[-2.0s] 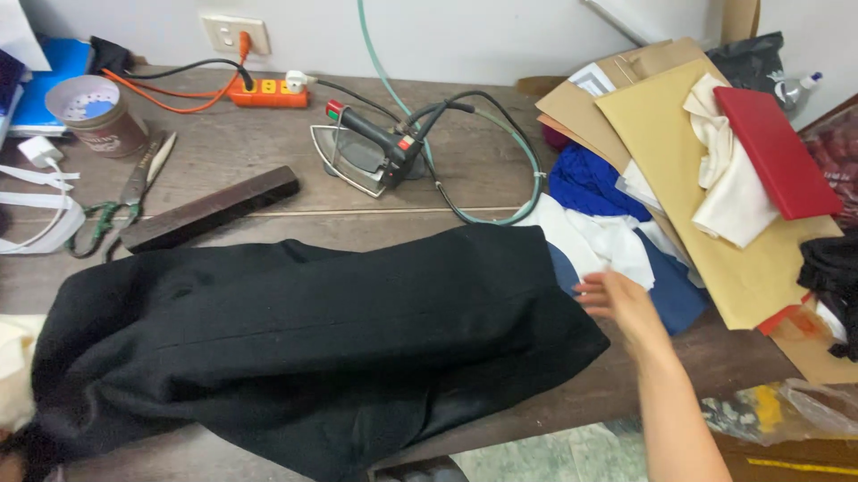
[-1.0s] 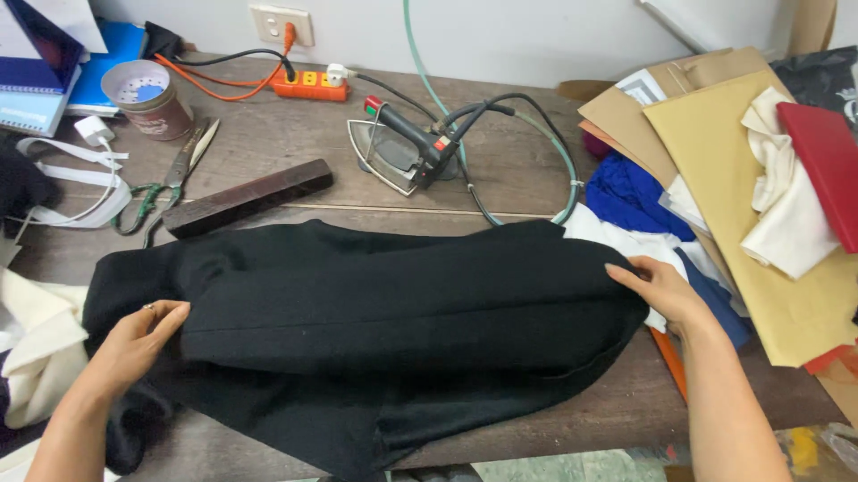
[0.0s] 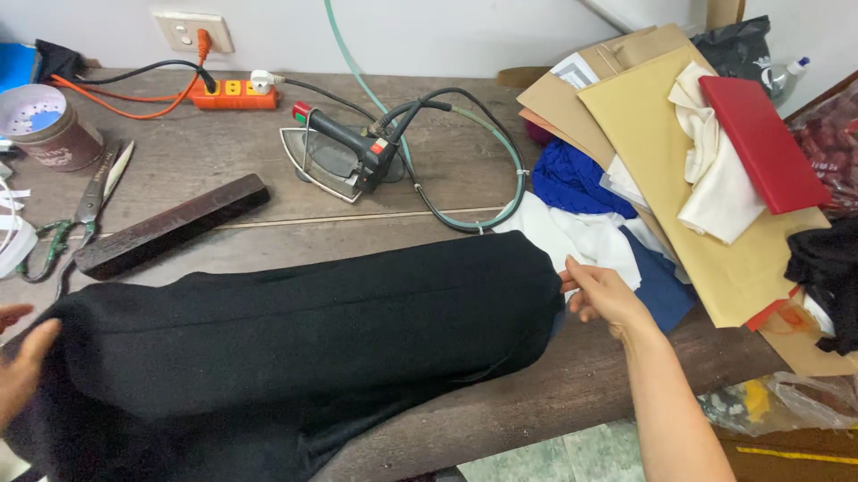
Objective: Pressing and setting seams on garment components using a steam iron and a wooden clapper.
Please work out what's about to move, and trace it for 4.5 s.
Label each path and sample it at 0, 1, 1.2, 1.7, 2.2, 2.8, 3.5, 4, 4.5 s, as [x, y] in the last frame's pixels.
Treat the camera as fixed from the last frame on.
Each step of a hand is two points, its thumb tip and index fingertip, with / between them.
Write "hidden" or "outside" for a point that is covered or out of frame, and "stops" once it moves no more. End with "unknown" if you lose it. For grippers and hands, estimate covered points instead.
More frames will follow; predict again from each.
black and cream garment: [282, 355] [276, 356] [288, 358] [292, 368] stops
steam iron: [335, 154] [335, 154] [335, 154] [335, 154] [335, 154] [335, 154] [332, 162] [384, 160] [598, 282]
blue padded pressing board: [558, 319] [553, 301] stops
right hand: [565, 258]/[556, 282] [494, 373]/[506, 394] [556, 380]/[558, 377] [582, 275]/[563, 288] [536, 260]/[554, 254] [486, 300]/[485, 263] [319, 142]/[330, 139] [362, 129]/[399, 143] [587, 263]/[605, 274]

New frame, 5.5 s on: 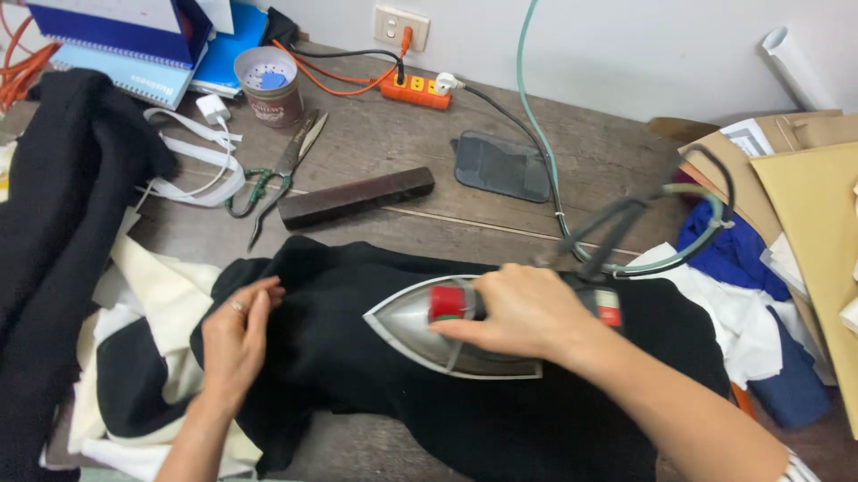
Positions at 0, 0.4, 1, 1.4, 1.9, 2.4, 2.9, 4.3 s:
steam iron: [476, 328] [410, 308] [705, 373] [805, 346] [606, 190] [507, 183] [508, 175] [508, 175]
dark wooden clapper: [357, 198] [364, 190] [400, 232] [464, 325] [645, 342] [618, 336] [637, 367] [595, 325]
left hand: [267, 294]/[280, 281] [329, 216]/[327, 186] [354, 272]/[360, 219] [423, 362]/[426, 306] [632, 369]/[628, 320] [653, 349]/[616, 322] [630, 390]/[627, 335] [565, 344]/[570, 295]
right hand: [433, 331]/[494, 321] [354, 324]/[415, 313] [689, 364]/[722, 376] [802, 299]/[821, 327] [600, 155]/[607, 165] [496, 154]/[503, 163] [617, 260]/[596, 267] [590, 352]/[595, 308]

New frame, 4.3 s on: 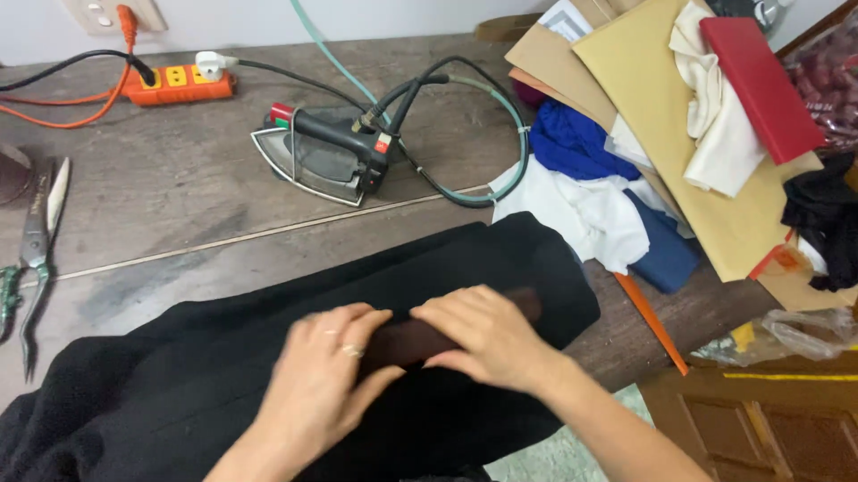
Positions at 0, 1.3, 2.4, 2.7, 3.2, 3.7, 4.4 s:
black and cream garment: [261, 368] [261, 368] [333, 395] [323, 398] [387, 406] [428, 330] [409, 364]
dark wooden clapper: [422, 335] [198, 260] [201, 243] stops
left hand: [395, 373]/[381, 317] outside outside/[12, 478] [74, 472]/[42, 423] outside [171, 426]/[136, 385] [139, 408]/[122, 415]
right hand: [427, 365]/[420, 312] [212, 279]/[226, 242] [548, 253]/[571, 239] [565, 263]/[570, 260] [648, 216]/[650, 192] [701, 232]/[707, 222] [546, 236]/[557, 252]

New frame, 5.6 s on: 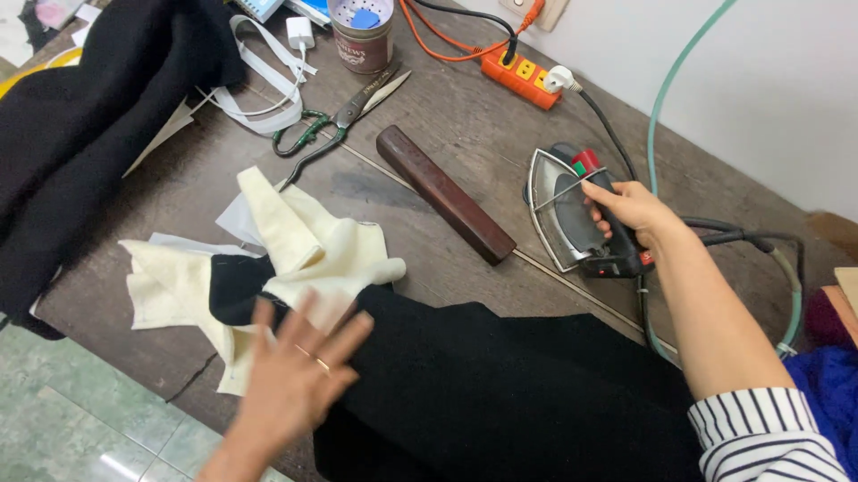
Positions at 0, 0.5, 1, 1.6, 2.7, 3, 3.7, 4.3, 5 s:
black and cream garment: [463, 388] [475, 430] [484, 422] [445, 461] [475, 394] stops
steam iron: [586, 217] [721, 369] outside [454, 437] [589, 214] [566, 214] [575, 212] stops
dark wooden clapper: [445, 194] [445, 194] [445, 194] [445, 194] [445, 194] [445, 194] [447, 288] outside outside
left hand: [356, 373]/[365, 322] [253, 309]/[270, 282] [246, 283]/[253, 280] [259, 285]/[269, 278] [171, 372]/[180, 348] [180, 369]/[186, 347] [163, 406]/[175, 381] [243, 368]/[255, 345] outside/[496, 440]
right hand: [581, 186]/[590, 202] [785, 357]/[787, 424] outside [392, 437]/[480, 447] [583, 175]/[598, 196] [551, 175]/[580, 156] [486, 355]/[484, 277] outside outside

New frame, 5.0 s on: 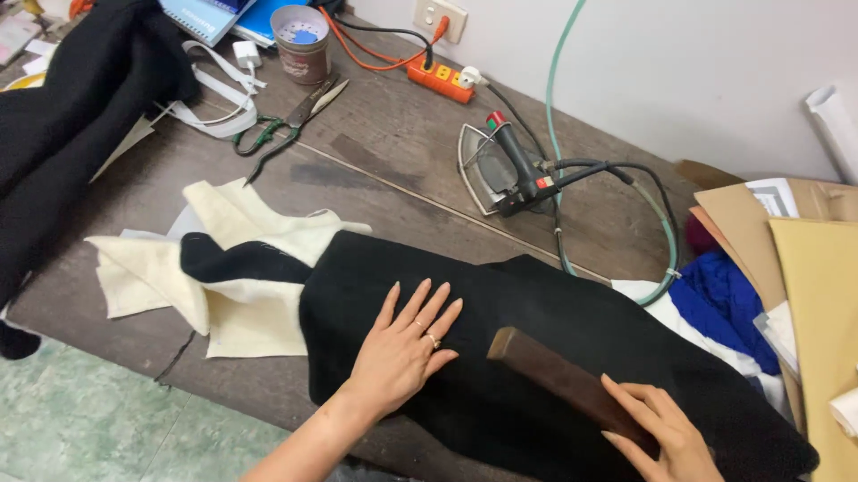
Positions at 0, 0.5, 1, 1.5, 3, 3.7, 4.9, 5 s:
black and cream garment: [463, 341] [463, 341] [463, 341] [416, 325] [467, 274] [498, 378] stops
dark wooden clapper: [576, 392] [439, 316] [377, 157] [373, 164] stops
left hand: [456, 355]/[462, 302] [292, 326]/[269, 281] [224, 373]/[237, 373] [281, 323]/[321, 343] [222, 287]/[247, 255] [303, 320]/[315, 301] [396, 346]/[395, 310] [396, 341]/[401, 296]
right hand: [607, 437]/[606, 380] [465, 346]/[452, 300] [388, 175]/[385, 141] [347, 195]/[374, 226] [631, 98]/[613, 85] [590, 342]/[581, 338] [562, 347]/[564, 326] [563, 341]/[570, 319]

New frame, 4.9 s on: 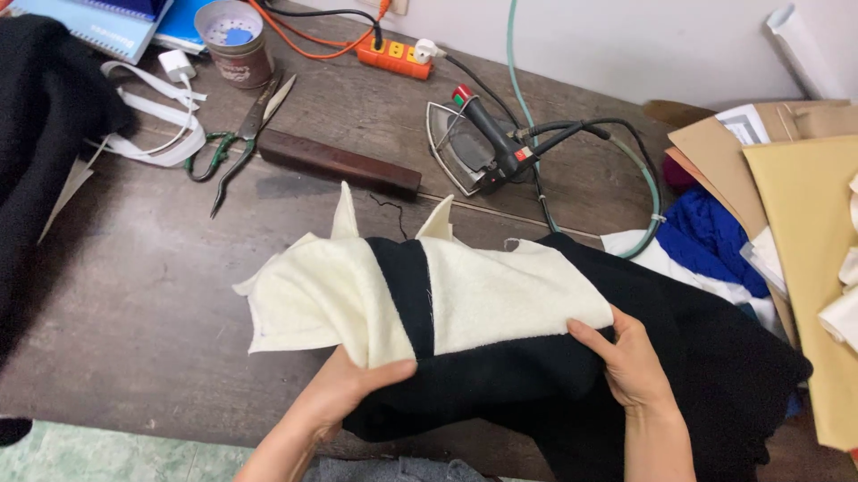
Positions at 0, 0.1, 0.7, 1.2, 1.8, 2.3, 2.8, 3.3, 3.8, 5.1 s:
blue padded pressing board: hidden [311, 332] [283, 310] [296, 329] [302, 331] hidden hidden hidden hidden hidden
left hand: [410, 365]/[399, 321] [410, 359]/[403, 307] [394, 314]/[383, 270] [405, 331]/[393, 289] [398, 325]/[379, 287] [317, 364]/[319, 333] [293, 411]/[296, 368] [232, 375]/[242, 340] [264, 363]/[277, 340] [339, 366]/[332, 333]
right hand: [570, 324]/[568, 301] [571, 319]/[573, 294] [560, 298]/[558, 282] [564, 296]/[560, 277] [554, 310]/[553, 280] [565, 301]/[558, 276] [566, 300]/[557, 276] [596, 294]/[592, 277] [585, 293]/[577, 275] [582, 294]/[575, 276]

